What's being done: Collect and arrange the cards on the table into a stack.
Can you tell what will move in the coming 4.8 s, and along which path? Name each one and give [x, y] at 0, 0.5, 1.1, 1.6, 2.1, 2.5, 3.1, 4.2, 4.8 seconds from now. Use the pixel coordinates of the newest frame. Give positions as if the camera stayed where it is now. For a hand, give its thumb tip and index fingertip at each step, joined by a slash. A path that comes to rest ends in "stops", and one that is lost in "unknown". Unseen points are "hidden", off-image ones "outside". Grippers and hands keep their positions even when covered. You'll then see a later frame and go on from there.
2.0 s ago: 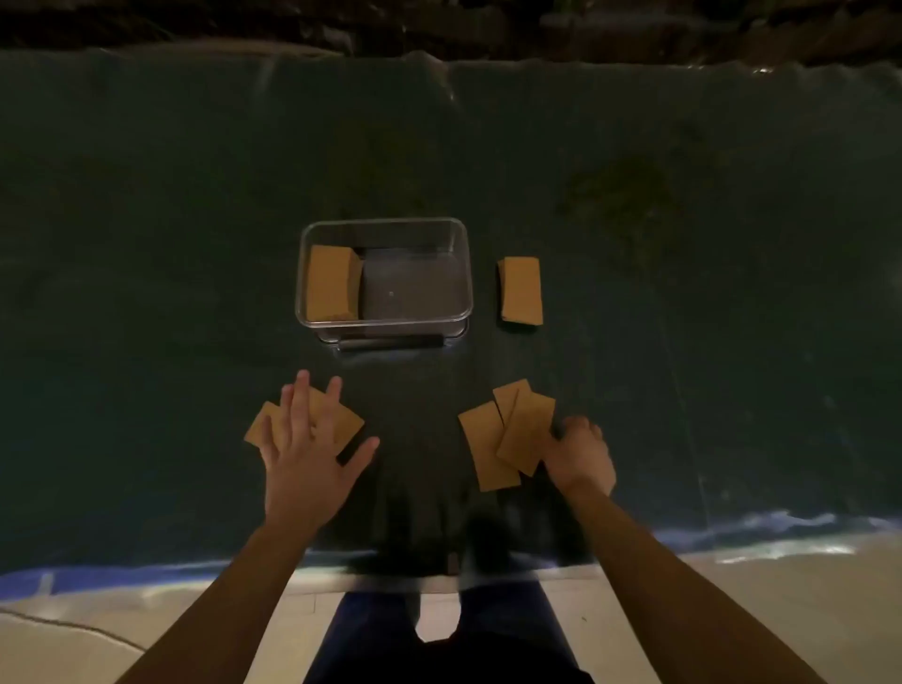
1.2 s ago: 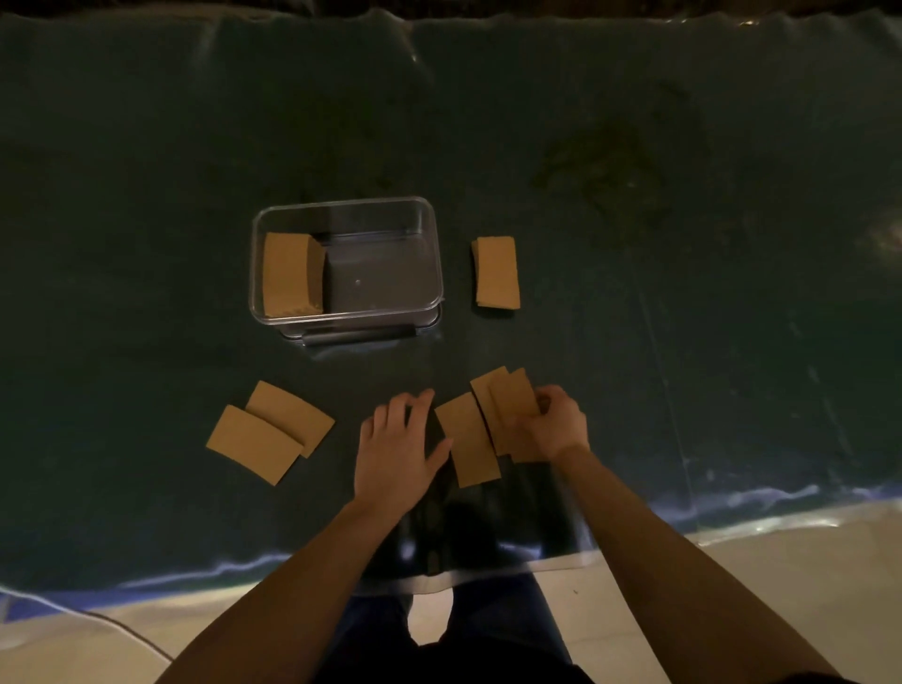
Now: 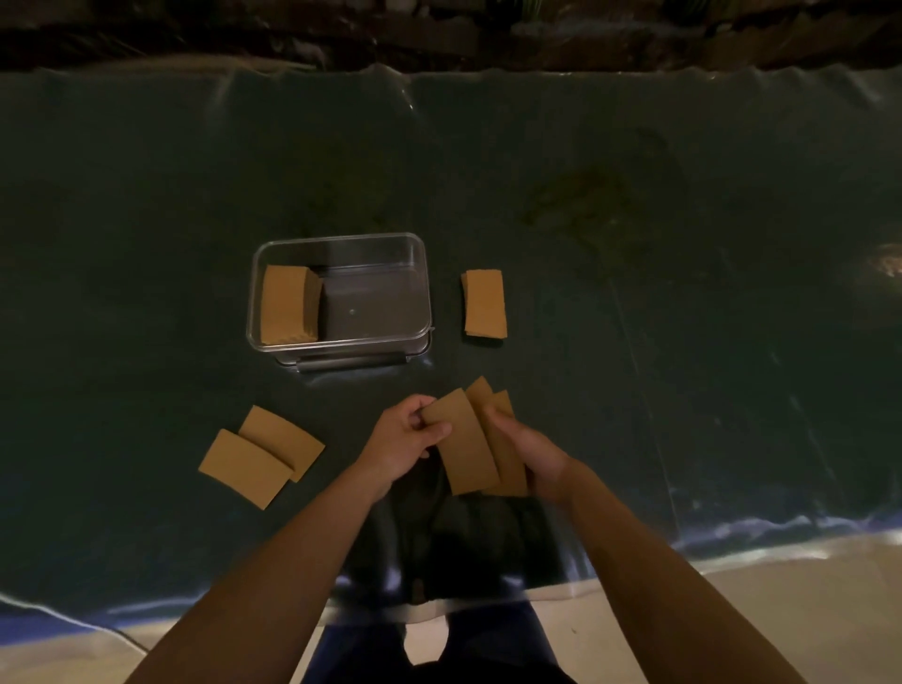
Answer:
brown cardboard card: [461, 441] [458, 442] [440, 456] [381, 442] [378, 437] [382, 431] [398, 416] hidden hidden
brown cardboard card: [245, 468] [245, 468] [245, 468] [245, 468] [234, 463] [243, 450] [278, 435] [380, 416] hidden
left hand: [449, 425]/[447, 411] [460, 437]/[440, 372] [450, 509]/[448, 382] [376, 467]/[329, 385] [250, 464]/[214, 487] [241, 450]/[233, 460] [264, 446]/[246, 455] [382, 404]/[370, 406] [389, 482]/[397, 354]
right hand: [485, 408]/[474, 421] [445, 425]/[428, 435] [411, 440]/[397, 434] [351, 425]/[348, 431] [345, 418]/[345, 417] [348, 410]/[348, 411] [368, 395]/[363, 394] [359, 385]/[352, 369] [345, 397]/[346, 372]

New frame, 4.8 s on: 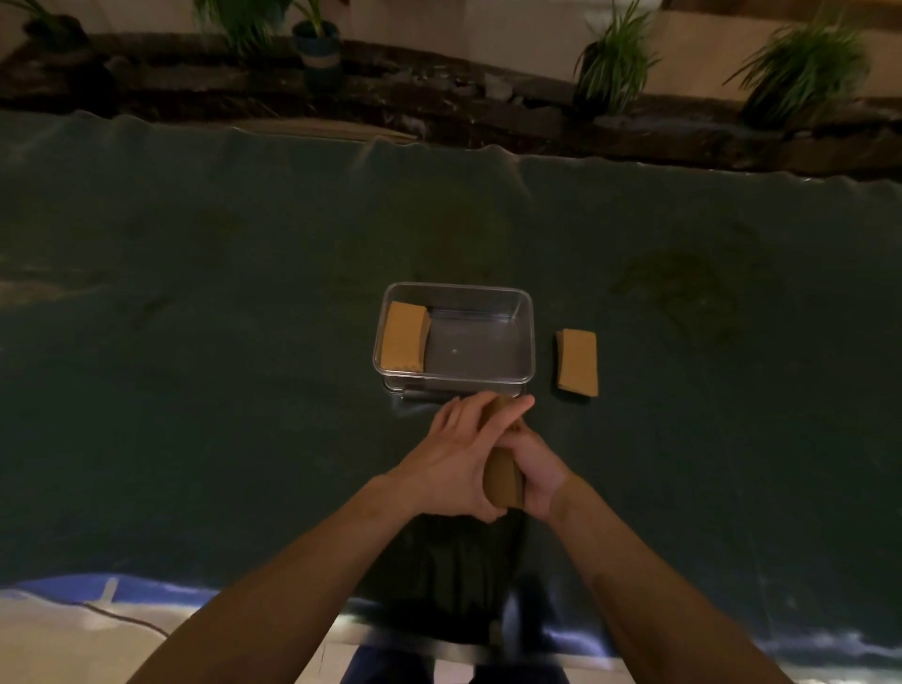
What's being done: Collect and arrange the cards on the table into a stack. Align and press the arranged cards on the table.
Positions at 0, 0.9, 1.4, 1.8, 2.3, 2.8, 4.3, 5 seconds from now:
stack of brown cardboard cards: [576, 362] [576, 362] [576, 362] [576, 362] [576, 362] [581, 359] hidden [382, 494]
left hand: [503, 511]/[532, 394] [496, 520]/[547, 412] [554, 386]/[556, 389] [619, 375]/[619, 373] [587, 353]/[577, 352] [575, 339]/[564, 339] [446, 451]/[423, 419] [351, 464]/[357, 465]
right hand: [475, 426]/[472, 404] [491, 430]/[490, 414] [572, 383]/[568, 378] [627, 366]/[621, 361] [612, 360]/[608, 353] [599, 343]/[595, 344] [445, 485]/[439, 446] [392, 512]/[403, 477]

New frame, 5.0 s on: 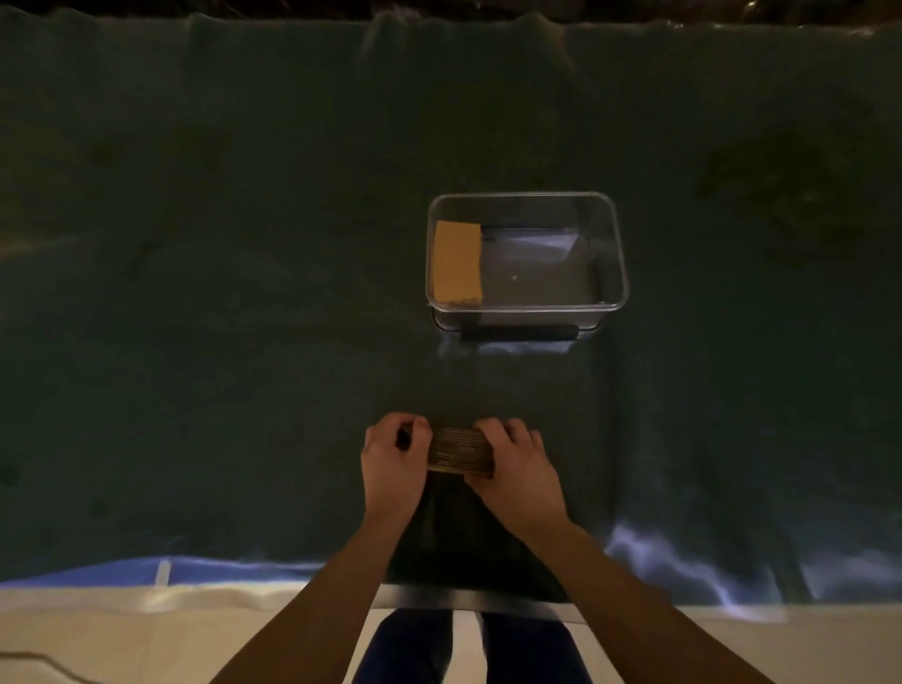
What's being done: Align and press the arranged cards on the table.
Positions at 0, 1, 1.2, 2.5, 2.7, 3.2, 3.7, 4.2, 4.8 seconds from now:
stack of brown cardboard cards: [454, 450] [460, 440] [462, 437] [434, 421] [446, 435] [434, 428] [422, 426] [377, 416] [388, 425]
left hand: [415, 419]/[421, 420] [440, 406]/[429, 393] [452, 409]/[429, 392] [463, 444]/[430, 368] [460, 473]/[441, 394] [443, 461]/[423, 385] [419, 444]/[408, 386] [363, 404]/[348, 392] [356, 421]/[335, 378]
right hand: [470, 469]/[477, 429] [480, 449]/[485, 420] [476, 455]/[488, 426] [414, 437]/[435, 406] [411, 439]/[429, 404] [401, 442]/[420, 403] [399, 438]/[418, 405] [382, 438]/[386, 394] [394, 449]/[402, 405]

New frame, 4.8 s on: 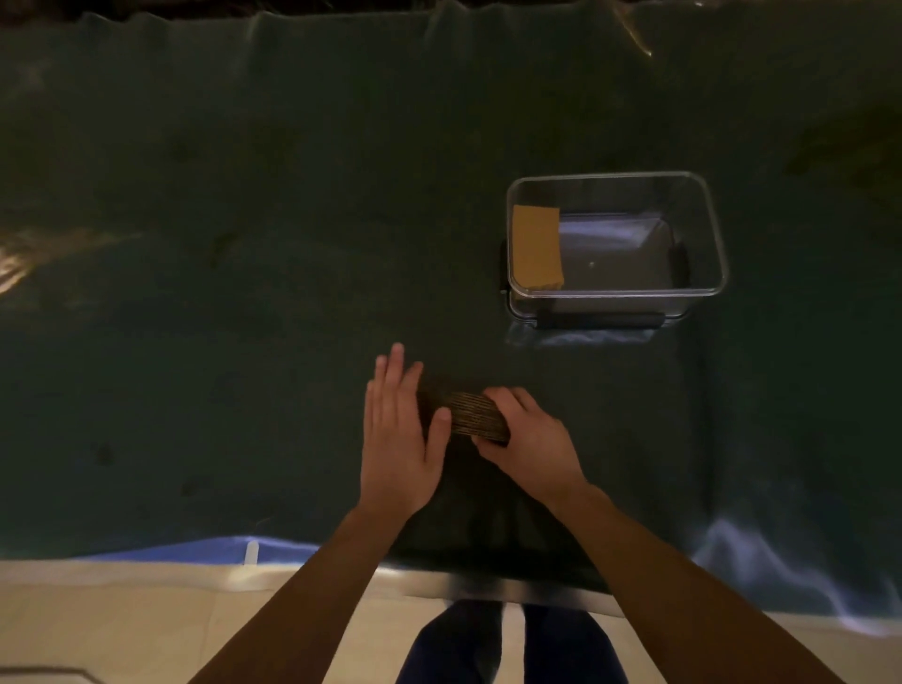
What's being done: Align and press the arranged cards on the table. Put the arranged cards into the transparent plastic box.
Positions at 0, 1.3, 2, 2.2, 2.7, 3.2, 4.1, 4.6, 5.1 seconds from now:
stack of brown cardboard cards: [471, 413] [470, 416] [463, 413] [461, 413] [461, 419] [454, 415] [471, 395] [583, 297] [750, 253]
left hand: [443, 407]/[418, 365] [450, 453]/[443, 381] [393, 389]/[391, 368] [404, 390]/[419, 372] [424, 409]/[428, 381] [433, 440]/[429, 403] [447, 422]/[442, 378] [542, 317]/[534, 272] [732, 226]/[724, 204]
right hand: [476, 438]/[482, 393] [478, 439]/[486, 395] [476, 440]/[486, 396] [474, 439]/[483, 395] [470, 439]/[473, 396] [473, 440]/[476, 395] [491, 423]/[504, 380] [631, 303]/[634, 280] [794, 272]/[768, 241]

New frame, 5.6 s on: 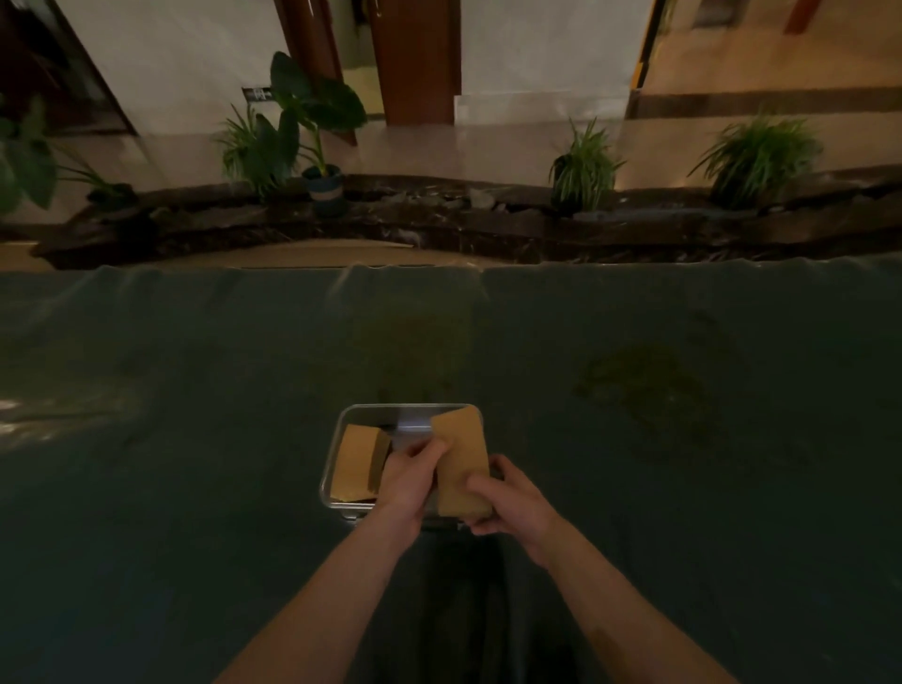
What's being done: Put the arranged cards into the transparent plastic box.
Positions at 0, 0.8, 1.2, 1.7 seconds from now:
stack of brown cardboard cards: [461, 461] [440, 455] [456, 464] [461, 467]
left hand: [450, 440]/[446, 438] [440, 443]/[432, 438] [455, 455]/[449, 455] [456, 459]/[457, 464]
right hand: [460, 478]/[465, 463] [496, 416]/[492, 426] [483, 427]/[463, 448] [483, 433]/[468, 447]

